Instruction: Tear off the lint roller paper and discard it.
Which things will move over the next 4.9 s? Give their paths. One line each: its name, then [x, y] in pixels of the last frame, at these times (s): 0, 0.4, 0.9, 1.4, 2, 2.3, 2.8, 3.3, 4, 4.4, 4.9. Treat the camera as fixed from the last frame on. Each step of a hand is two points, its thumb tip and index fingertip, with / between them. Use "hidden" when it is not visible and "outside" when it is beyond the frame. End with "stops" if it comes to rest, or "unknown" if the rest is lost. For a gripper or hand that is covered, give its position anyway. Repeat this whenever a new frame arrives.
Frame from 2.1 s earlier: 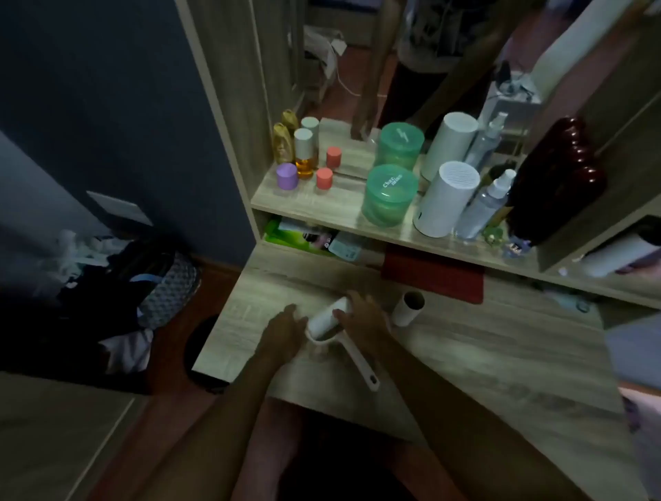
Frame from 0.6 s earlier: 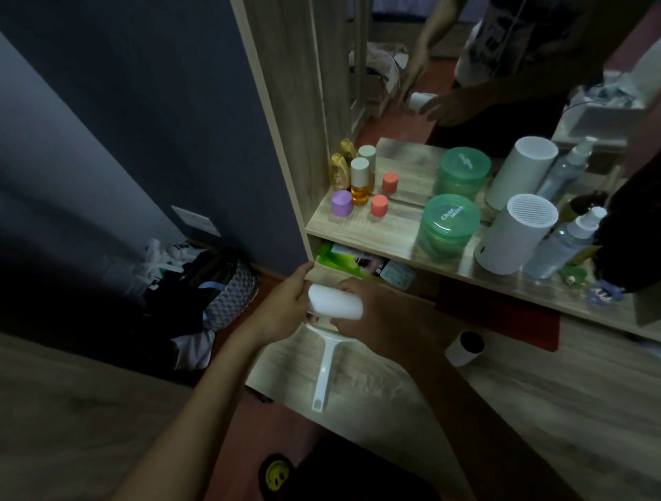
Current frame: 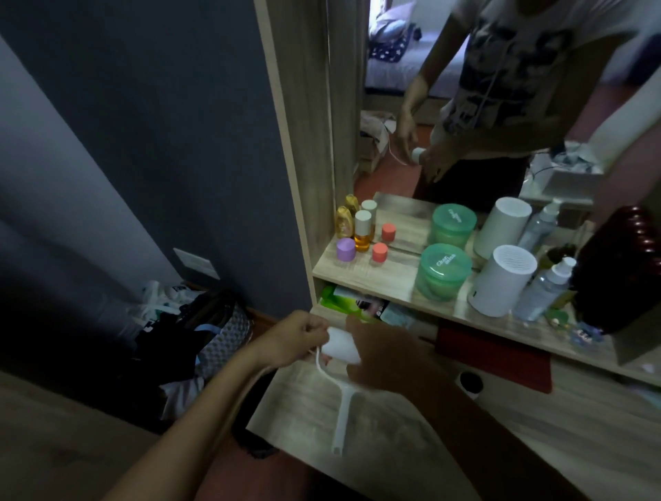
white lint roller handle: [346, 396] [343, 375] [337, 371] [346, 374] [330, 378] [352, 390] [360, 389] stops
white lint paper roll: [342, 346] [354, 322] [361, 323] [372, 336] [416, 308] [415, 321] [428, 320] [409, 309] [416, 321] [409, 328] [333, 315]
round white end cap: hidden hidden hidden hidden [418, 330] [420, 349] [432, 354] [397, 357] [344, 418] [338, 414] [335, 416]
left hand: [322, 339]/[322, 349] [339, 307]/[344, 323] [333, 295]/[349, 301] [348, 315]/[357, 315] [306, 337]/[311, 330] [312, 367]/[311, 369] [327, 367]/[319, 383] [382, 328]/[398, 332] [341, 418]/[349, 405] [337, 416]/[341, 411] [249, 367]/[255, 357]
right hand: [342, 359]/[342, 318] [329, 340]/[341, 308] [343, 336]/[345, 312] [351, 346]/[356, 344] [395, 288]/[397, 300] [396, 305]/[394, 310] [406, 306]/[407, 312] [398, 291]/[403, 292] [406, 303]/[407, 302] [397, 312]/[399, 309] [316, 303]/[325, 304]

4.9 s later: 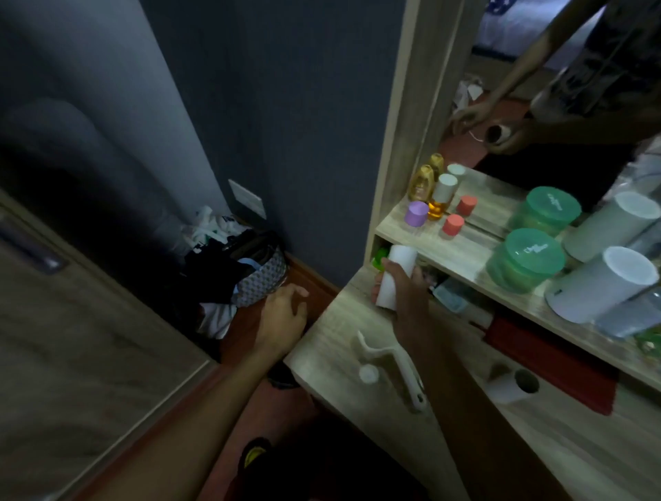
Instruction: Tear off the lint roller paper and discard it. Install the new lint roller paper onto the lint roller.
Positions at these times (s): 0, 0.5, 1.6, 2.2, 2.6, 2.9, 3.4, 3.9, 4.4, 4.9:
white lint paper roll: [396, 277] [278, 275] [290, 356] [277, 353] [277, 353] [277, 353] hidden hidden hidden hidden
white lint paper roll: [511, 386] [511, 386] [511, 386] [511, 386] [511, 386] [511, 386] [511, 386] [476, 347] [436, 302] [373, 241]
left hand: [300, 306]/[307, 298] [225, 273]/[225, 253] [261, 359]/[267, 340] [254, 344]/[258, 331] [211, 281]/[209, 254] [235, 232]/[235, 202] [381, 301]/[384, 270] [419, 332]/[414, 299] [456, 328]/[452, 279] [390, 244]/[380, 231]
right hand: [382, 260]/[388, 264] [265, 271]/[285, 264] [284, 364]/[298, 355] [274, 362]/[290, 350] [227, 311]/[252, 289] [250, 260]/[282, 230] [460, 348]/[497, 308] [502, 390]/[511, 360] [455, 304]/[476, 277] [369, 341]/[370, 335]

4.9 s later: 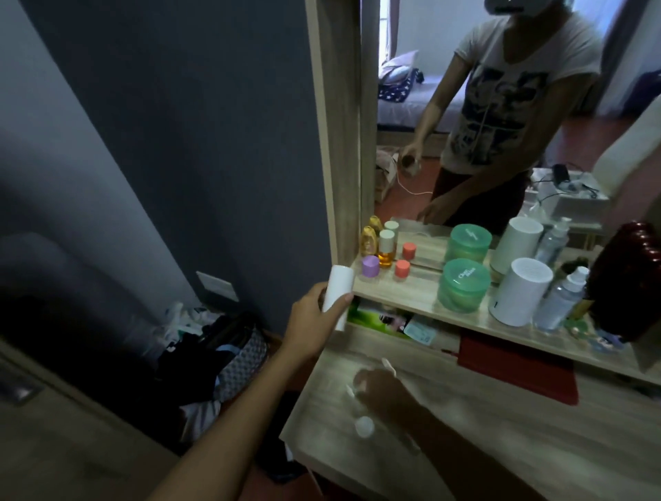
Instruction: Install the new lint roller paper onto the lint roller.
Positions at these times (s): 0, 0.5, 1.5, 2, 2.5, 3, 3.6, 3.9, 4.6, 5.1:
white lint roller handle: [389, 372] [389, 372] [389, 372] [389, 372] [389, 372] [389, 372] [389, 372] [389, 372] [388, 399] [397, 334]
white lint paper roll: [338, 296] [340, 311] [363, 323] [366, 323] [358, 313] [342, 323] [343, 308] [345, 305] [349, 300] [339, 287]
round white end cap: [421, 417] [421, 417] [421, 417] [421, 417] [421, 417] [420, 415] [359, 314] [357, 314] [351, 320] [336, 311]
round white end cap: [365, 426] [368, 389] [375, 295] [379, 295] [347, 288] [329, 306] [327, 301] [329, 298] [342, 273] [332, 258]
left hand: [349, 295]/[340, 286] [347, 303]/[341, 321] [376, 336]/[376, 304] [379, 329]/[376, 299] [365, 303]/[356, 285] [341, 304]/[337, 309] [343, 294]/[348, 306] [343, 290]/[351, 302] [347, 277]/[348, 276] [334, 263]/[335, 257]
right hand: [356, 389]/[357, 385] [356, 446]/[360, 411] [382, 305]/[380, 298] [383, 296]/[377, 289] [404, 321]/[400, 307] [413, 423]/[415, 407] [352, 324]/[363, 301] [353, 325]/[361, 300] [371, 375]/[384, 370] [387, 323]/[394, 322]

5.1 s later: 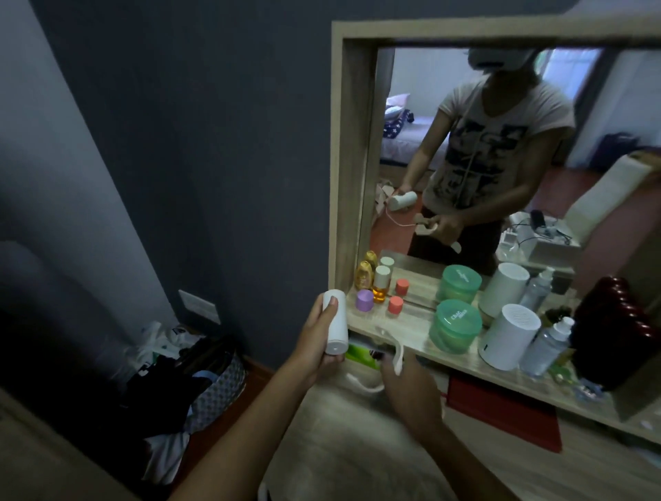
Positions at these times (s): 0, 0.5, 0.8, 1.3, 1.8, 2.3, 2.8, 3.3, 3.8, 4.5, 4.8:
white lint roller handle: [393, 374] [394, 313] [392, 319] [390, 318] [383, 357] [403, 358] [406, 372] [411, 363] [407, 369] [407, 375] [402, 368]
white lint paper roll: [335, 321] [353, 300] [350, 308] [352, 308] [356, 323] [366, 334] [365, 349] [368, 338] [373, 343] [375, 345] [372, 333]
round white end cap: [336, 348] [350, 348] [345, 357] [349, 356] [357, 377] [366, 392] [363, 411] [368, 400] hidden hidden hidden
left hand: [337, 300]/[337, 293] [357, 278]/[361, 270] [356, 288]/[356, 276] [358, 291]/[364, 280] [364, 306]/[360, 291] [373, 316]/[369, 297] [371, 329]/[369, 304] [380, 322]/[372, 293] [395, 334]/[397, 305] [397, 337]/[401, 318] [395, 325]/[393, 298]
right hand: [384, 363]/[391, 362] [382, 300]/[390, 294] [383, 302]/[394, 300] [384, 298]/[394, 295] [370, 300]/[369, 293] [372, 289]/[375, 306] [370, 300]/[363, 311] [373, 284]/[374, 305] [371, 287]/[364, 306] [366, 289]/[360, 292] [365, 277]/[368, 269]

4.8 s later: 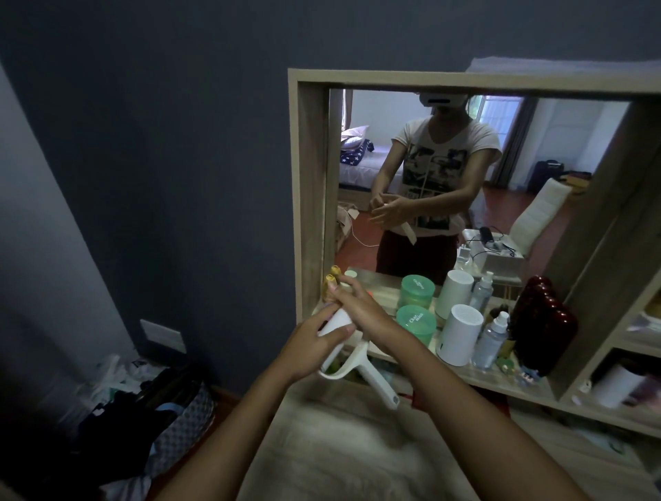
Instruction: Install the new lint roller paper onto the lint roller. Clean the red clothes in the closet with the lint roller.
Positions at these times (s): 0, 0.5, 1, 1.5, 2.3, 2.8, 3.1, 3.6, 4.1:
white lint roller handle: [362, 361] [332, 323] [319, 313] [163, 321] outside outside outside outside outside
white lint paper roll: [335, 333] [311, 301] [300, 293] [124, 304] outside outside outside outside outside
round white end cap: hidden hidden [278, 311] [93, 329] outside outside outside outside hidden
left hand: [354, 323]/[352, 300] [306, 283]/[295, 265] [278, 308]/[266, 283] [19, 366]/[12, 333] outside outside outside outside unknown
right hand: [326, 282]/[329, 277] [319, 332]/[327, 331] [310, 325]/[314, 317] [150, 336]/[169, 351] outside outside outside outside outside

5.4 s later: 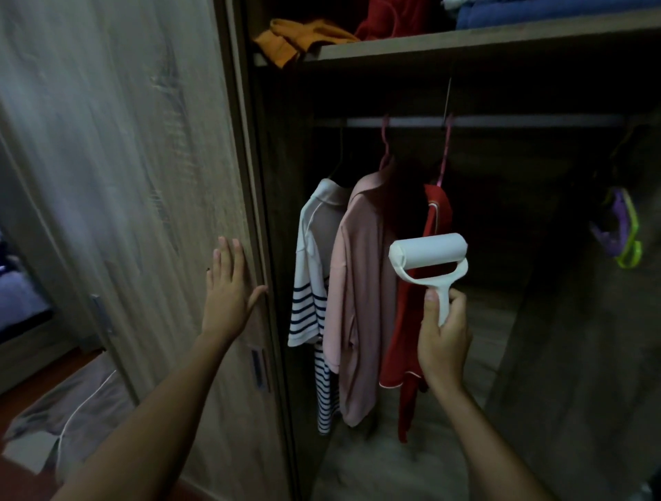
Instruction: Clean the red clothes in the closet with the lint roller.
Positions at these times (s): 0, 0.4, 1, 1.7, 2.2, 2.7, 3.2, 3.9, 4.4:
white lint roller handle: [442, 288] [471, 279] [432, 260] [373, 296] [338, 361] [342, 342] [350, 329] [375, 322] [393, 279]
white lint paper roll: [429, 251] [465, 242] [423, 227] [363, 269] [323, 344] [329, 320] [335, 309] [360, 306] [384, 260]
round white end cap: [397, 255] [434, 245] [396, 232] [340, 273] [306, 354] [311, 329] [317, 316] [342, 312] [366, 260]
wooden sliding closet door: [145, 238] [199, 183] stops
red polo shirt on hanger: [411, 315] [411, 315] [373, 301] [354, 298] [356, 290] [365, 286] [361, 279] [357, 288] [352, 293]
left hand: [266, 285]/[233, 243] [396, 299]/[376, 278] [310, 285]/[306, 263] [285, 256]/[275, 249] [261, 271]/[279, 235] [289, 271]/[286, 252] [299, 295]/[291, 234] [281, 293]/[299, 233] [290, 325]/[295, 240]
right hand: [431, 293]/[431, 294] [457, 279]/[457, 284] [420, 261]/[424, 272] [365, 302]/[367, 303] [334, 366]/[337, 366] [343, 355]/[346, 347] [350, 341]/[352, 328] [377, 331]/[378, 318] [392, 290]/[397, 281]

